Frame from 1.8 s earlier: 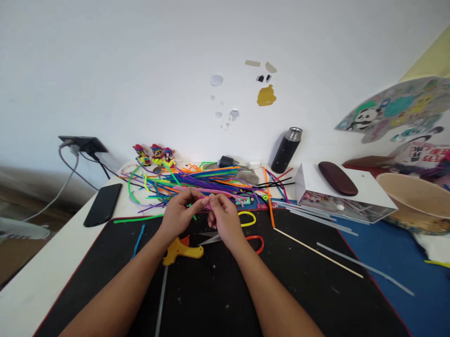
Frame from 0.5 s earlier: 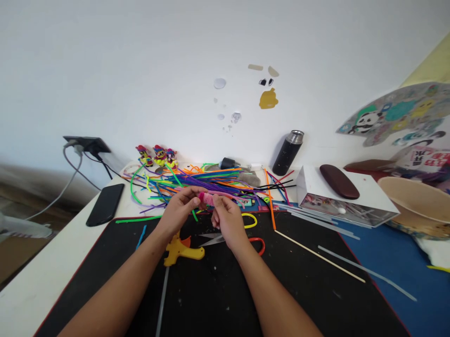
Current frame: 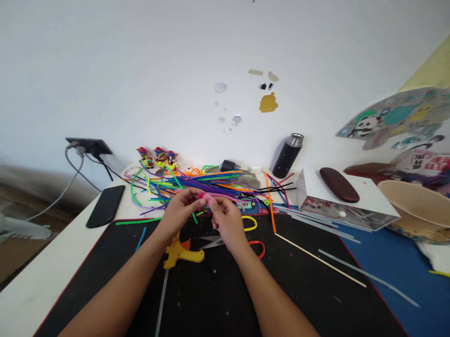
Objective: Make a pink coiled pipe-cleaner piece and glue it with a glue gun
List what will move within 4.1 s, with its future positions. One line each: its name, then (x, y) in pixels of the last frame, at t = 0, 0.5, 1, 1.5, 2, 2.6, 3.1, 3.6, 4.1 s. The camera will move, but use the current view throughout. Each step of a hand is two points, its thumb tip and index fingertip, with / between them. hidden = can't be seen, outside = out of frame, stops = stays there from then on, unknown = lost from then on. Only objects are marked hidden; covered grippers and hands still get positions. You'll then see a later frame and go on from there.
pink coiled pipe-cleaner piece: (207, 199) (206, 199) (207, 199) (203, 196) (182, 183) (175, 183) (180, 184) (187, 189) (190, 191)
left hand: (209, 201)/(204, 196) (206, 201)/(207, 190) (208, 201)/(208, 197) (204, 197)/(203, 194) (184, 184)/(184, 182) (175, 180)/(177, 178) (180, 183)/(182, 179) (188, 186)/(190, 184) (190, 189)/(192, 186)
right hand: (209, 198)/(207, 202) (209, 198)/(208, 202) (209, 199)/(208, 203) (207, 200)/(206, 203) (205, 201)/(206, 212) (247, 190)/(247, 197) (281, 184)/(278, 184) (281, 186)/(278, 186) (272, 175)/(272, 175)

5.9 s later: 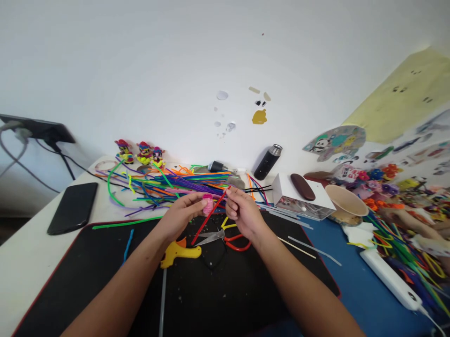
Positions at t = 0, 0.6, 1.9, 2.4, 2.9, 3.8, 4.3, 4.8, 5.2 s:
pink coiled pipe-cleaner piece: (207, 203) (209, 205) (213, 209) (217, 211) (219, 215) (206, 202) stops
red pipe cleaner: (209, 215) (257, 203) (248, 203) stops
magenta pipe cleaner: hidden hidden hidden hidden hidden (277, 216) (275, 220) (269, 209) (282, 204)
orange pipe cleaner: (251, 185) (251, 185) (251, 185) (251, 185) (251, 185) (251, 185) (251, 185) (246, 216) (237, 199)
left hand: (211, 202)/(211, 199) (212, 202)/(212, 199) (216, 207)/(217, 204) (224, 211)/(222, 208) (225, 218)/(225, 210) (208, 199)/(208, 197) stops
right hand: (226, 192)/(230, 197) (257, 185)/(262, 191) unknown

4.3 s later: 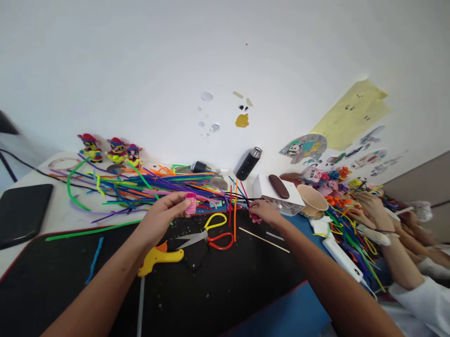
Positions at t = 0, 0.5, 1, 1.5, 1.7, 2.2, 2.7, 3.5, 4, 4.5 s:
magenta pipe cleaner: (255, 218) (250, 208) (261, 203) (245, 225) (239, 214) (237, 213) (235, 210) (202, 213) (202, 219) (200, 215)
orange pipe cleaner: (236, 210) (230, 214) (223, 196) (225, 202) stops
left hand: (194, 201)/(193, 198) (193, 200)/(193, 198) (193, 200)/(194, 198) (193, 200)/(193, 199) (194, 200)/(193, 199) (195, 201)/(194, 200) (196, 203)/(196, 202) (202, 207)/(199, 206) (204, 213)/(201, 206) (202, 209)/(198, 204)
right hand: (249, 212)/(249, 210) (244, 203)/(244, 197) (254, 197)/(253, 195) (241, 220)/(237, 221) (242, 219)/(237, 219) (243, 218)/(240, 218) (240, 216)/(238, 217) (201, 216)/(203, 217) (199, 220)/(200, 221) (197, 217)/(199, 222)

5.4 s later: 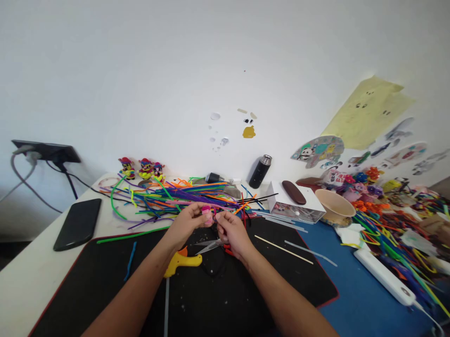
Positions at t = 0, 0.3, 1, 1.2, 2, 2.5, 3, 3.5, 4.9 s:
pink coiled pipe-cleaner piece: (207, 217) (206, 215) (212, 215) (211, 216) (211, 216) (202, 207) (199, 206) (199, 205) (208, 218)
magenta pipe cleaner: (217, 213) (217, 212) (224, 215) (223, 215) (222, 214) (231, 230) (211, 235) (208, 242) (220, 243)
left hand: (216, 218)/(211, 209) (216, 217)/(207, 212) (212, 215)/(210, 205) (213, 216)/(211, 206) (214, 218)/(212, 211) (204, 205)/(202, 202) (203, 204)/(200, 201) (201, 204)/(199, 201) (213, 216)/(214, 216)
right hand: (216, 213)/(218, 222) (215, 216)/(217, 221) (216, 216)/(222, 226) (215, 217)/(221, 225) (214, 218)/(218, 224) (213, 228)/(214, 232) (208, 245)/(210, 245) (210, 250)/(209, 252) (212, 226)/(213, 231)

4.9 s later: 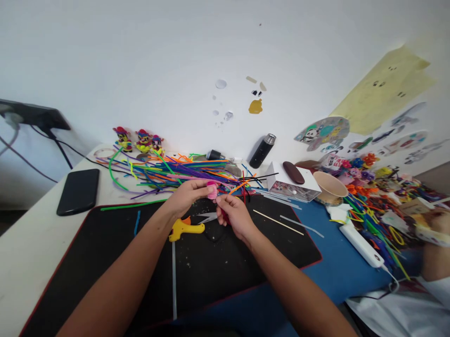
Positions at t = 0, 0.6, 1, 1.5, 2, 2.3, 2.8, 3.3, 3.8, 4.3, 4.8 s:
pink coiled pipe-cleaner piece: (212, 191) (203, 203) (204, 206) (204, 205) (203, 203) (203, 204) hidden hidden hidden hidden hidden
magenta pipe cleaner: (223, 213) (226, 214) (219, 205) (213, 204) (211, 201) (216, 203) (213, 204) (212, 204) stops
left hand: (217, 188)/(217, 190) (205, 203)/(206, 201) (217, 200)/(217, 202) (216, 201)/(211, 204) (207, 196)/(203, 202) (209, 197)/(206, 204) (212, 205)/(210, 210) (210, 207)/(208, 210) (208, 205)/(206, 207) (206, 204)/(205, 205) (207, 202)/(204, 204)
right hand: (215, 198)/(216, 203) (221, 202)/(219, 208) (216, 202)/(216, 209) (214, 203)/(214, 210) (211, 205)/(211, 212) (217, 207)/(215, 213) (213, 206)/(212, 212) (213, 207)/(212, 213) (210, 205)/(210, 212) stops

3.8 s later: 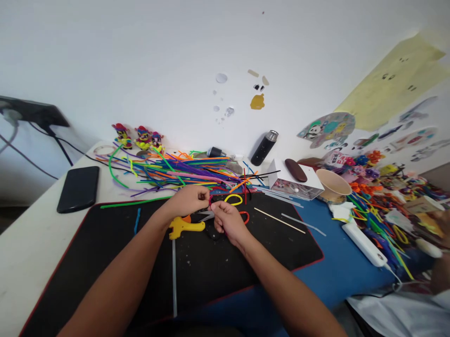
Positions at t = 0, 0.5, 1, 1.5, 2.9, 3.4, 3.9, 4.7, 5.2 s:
magenta pipe cleaner: (211, 201) (210, 200) (211, 200) (213, 205) (211, 209) stops
left hand: (208, 203)/(206, 205) (206, 202)/(205, 203) (207, 199)/(205, 202) (195, 188)/(191, 194) (212, 202)/(209, 207) (212, 203)/(208, 209) (208, 203)/(207, 205) (210, 205)/(208, 209) (215, 206)/(209, 207)
right hand: (210, 204)/(210, 210) (209, 201)/(211, 208) (210, 200)/(211, 207) (217, 210)/(214, 218) (214, 213)/(212, 221) (214, 213)/(212, 221) (214, 215)/(212, 222) (214, 214)/(212, 222) (213, 214)/(213, 219)

